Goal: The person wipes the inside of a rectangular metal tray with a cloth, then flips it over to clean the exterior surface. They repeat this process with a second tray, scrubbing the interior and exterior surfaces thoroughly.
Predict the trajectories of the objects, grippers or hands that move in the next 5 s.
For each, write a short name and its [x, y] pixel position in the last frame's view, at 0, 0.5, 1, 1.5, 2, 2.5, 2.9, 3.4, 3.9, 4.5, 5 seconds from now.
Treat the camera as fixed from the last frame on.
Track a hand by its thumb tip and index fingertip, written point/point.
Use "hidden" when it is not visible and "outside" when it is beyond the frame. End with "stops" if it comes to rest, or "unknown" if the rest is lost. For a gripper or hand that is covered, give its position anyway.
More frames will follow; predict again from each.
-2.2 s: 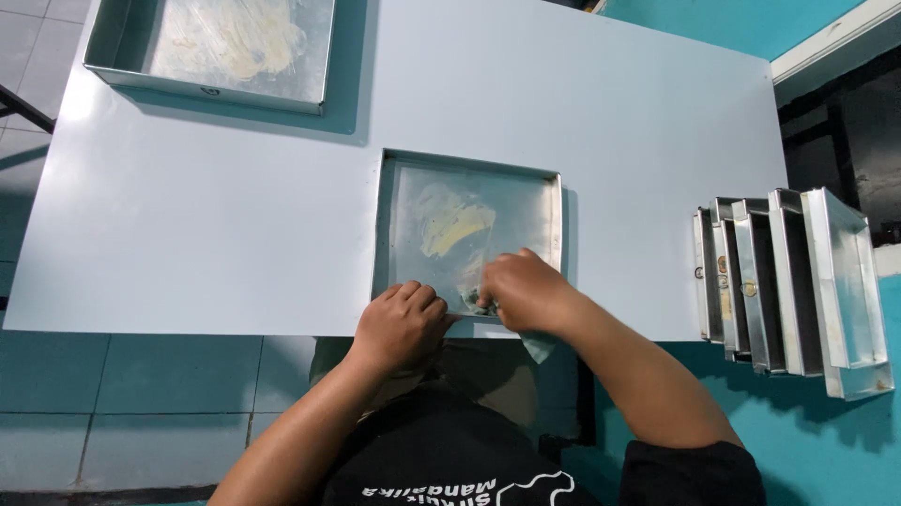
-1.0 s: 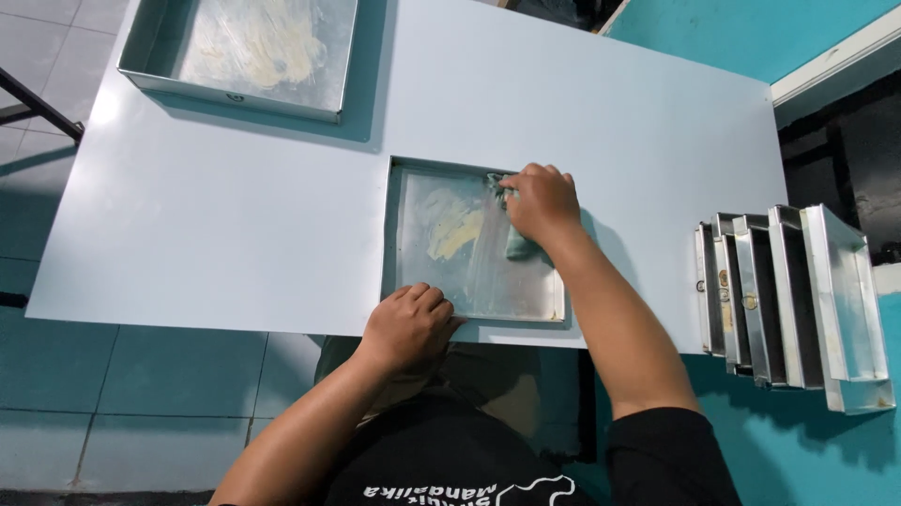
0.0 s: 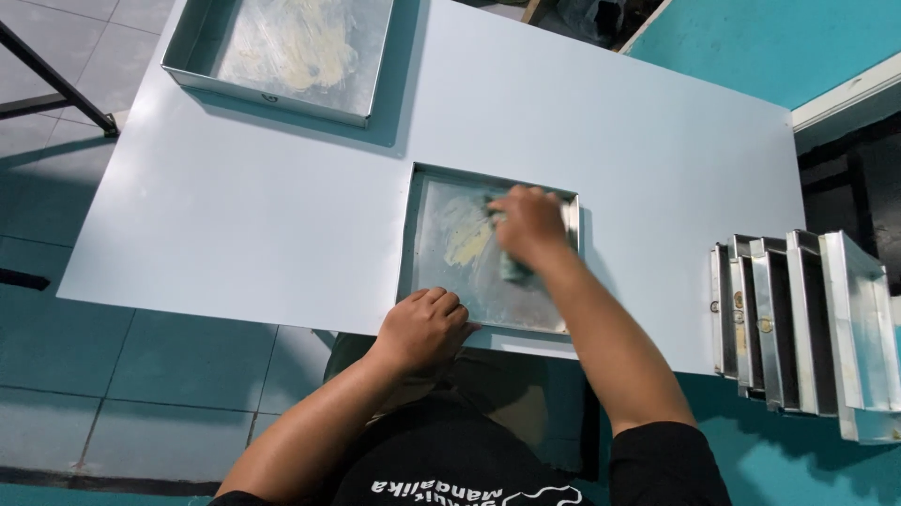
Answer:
green cloth: [510, 239] [524, 247] [463, 228] [437, 268] [448, 226] [539, 237] [453, 228] [517, 245] [429, 223] [513, 231] [412, 234]
right hand: [500, 225]/[494, 214] [516, 229]/[513, 218] [455, 204]/[457, 196] [443, 272]/[428, 260] [422, 213]/[423, 217] [532, 223]/[528, 213] [443, 207]/[442, 196] [519, 246]/[517, 214] [426, 219]/[427, 200] [519, 232]/[504, 215] [426, 241]/[406, 230]

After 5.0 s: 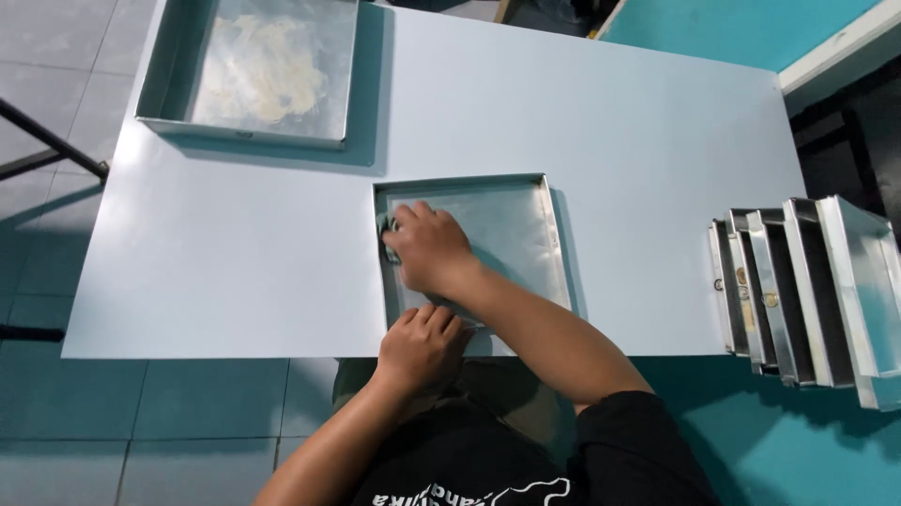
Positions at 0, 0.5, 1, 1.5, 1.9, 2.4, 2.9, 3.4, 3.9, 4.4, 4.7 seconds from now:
green cloth: [401, 250] [516, 229] [516, 232] [413, 235] [478, 258] [425, 221] [511, 245] [443, 286] [495, 297] [486, 298] [507, 299]
left hand: [459, 342]/[451, 330] [468, 337]/[458, 331] [391, 269]/[377, 246] [388, 270]/[384, 246] [388, 272]/[387, 248] stops
right hand: [417, 256]/[395, 247] [526, 232]/[509, 208] [513, 225]/[514, 203] [404, 228]/[402, 214] [488, 260]/[462, 245] [432, 231]/[410, 217] [519, 249]/[491, 240] [457, 316]/[433, 321] [511, 315]/[486, 321] [503, 324]/[480, 334] [528, 315]/[507, 326]

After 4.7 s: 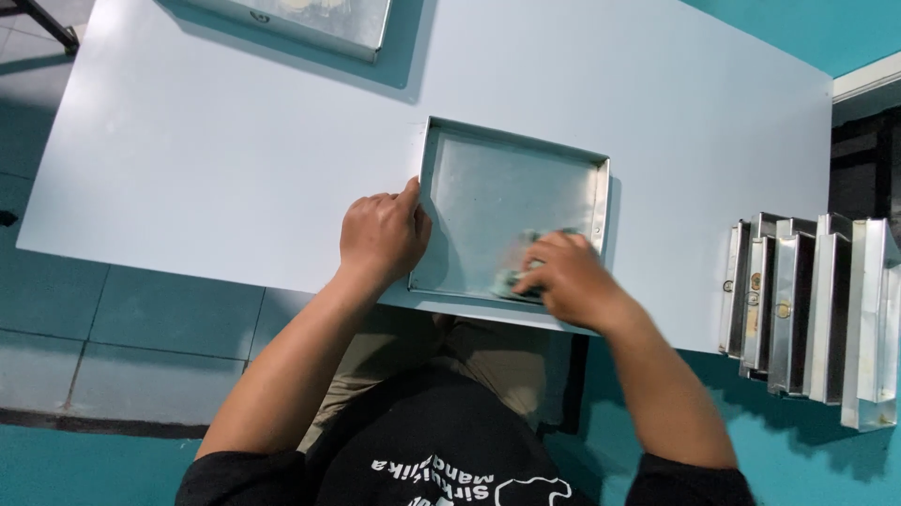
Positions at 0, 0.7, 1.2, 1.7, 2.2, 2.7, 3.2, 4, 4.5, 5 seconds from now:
green cloth: [527, 267] [544, 247] [449, 232] [530, 201] [532, 269] [454, 256] [529, 271] [546, 222] [459, 224] [489, 193]
right hand: [545, 287]/[521, 295] [559, 267]/[539, 258] [462, 263]/[435, 240] [528, 203]/[517, 176] [534, 299]/[514, 304] [457, 288]/[445, 294] [540, 297]/[518, 307] [555, 216]/[537, 198] [491, 260]/[465, 220] [483, 182]/[497, 154]

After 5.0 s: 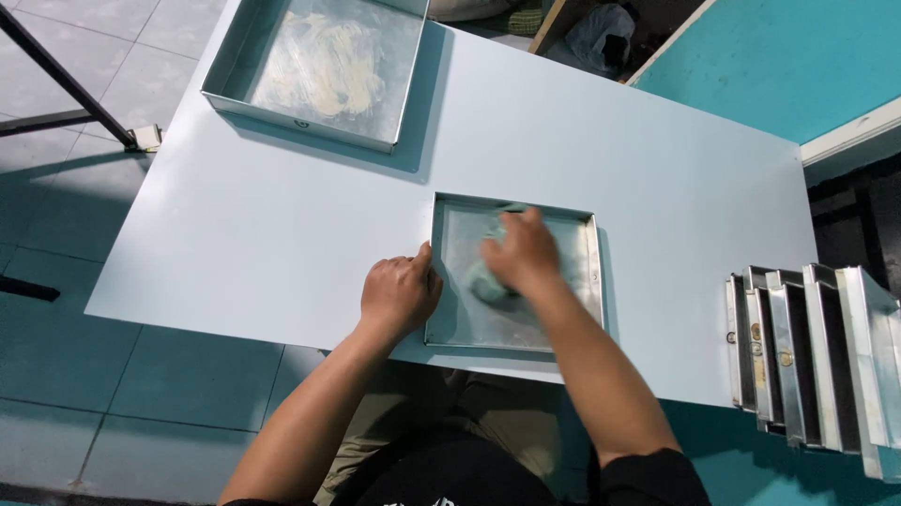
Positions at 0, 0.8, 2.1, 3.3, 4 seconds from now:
green cloth: [496, 257] [563, 270] [488, 276] [546, 289] [453, 245]
right hand: [489, 248]/[500, 223] [568, 265]/[565, 254] [486, 303]/[477, 261] [560, 305]/[545, 272] [459, 254]/[447, 235]

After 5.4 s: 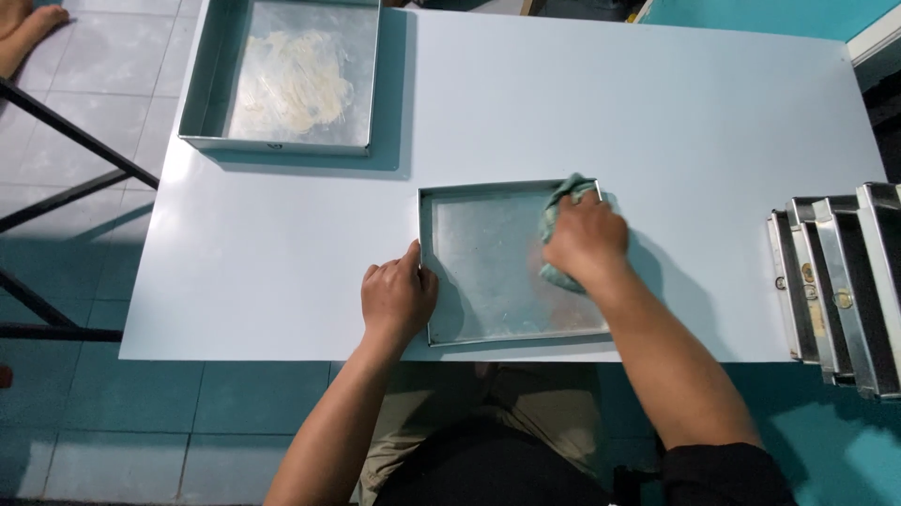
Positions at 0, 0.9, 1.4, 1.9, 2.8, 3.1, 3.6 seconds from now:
green cloth: [560, 232] [443, 255] [566, 249] [491, 257] [434, 235] [453, 277] [456, 318]
right hand: [557, 234]/[565, 214] [456, 283]/[443, 259] [570, 273]/[569, 234] [512, 283]/[495, 253] [448, 241]/[432, 227] [476, 298]/[451, 291] [486, 338]/[456, 344]

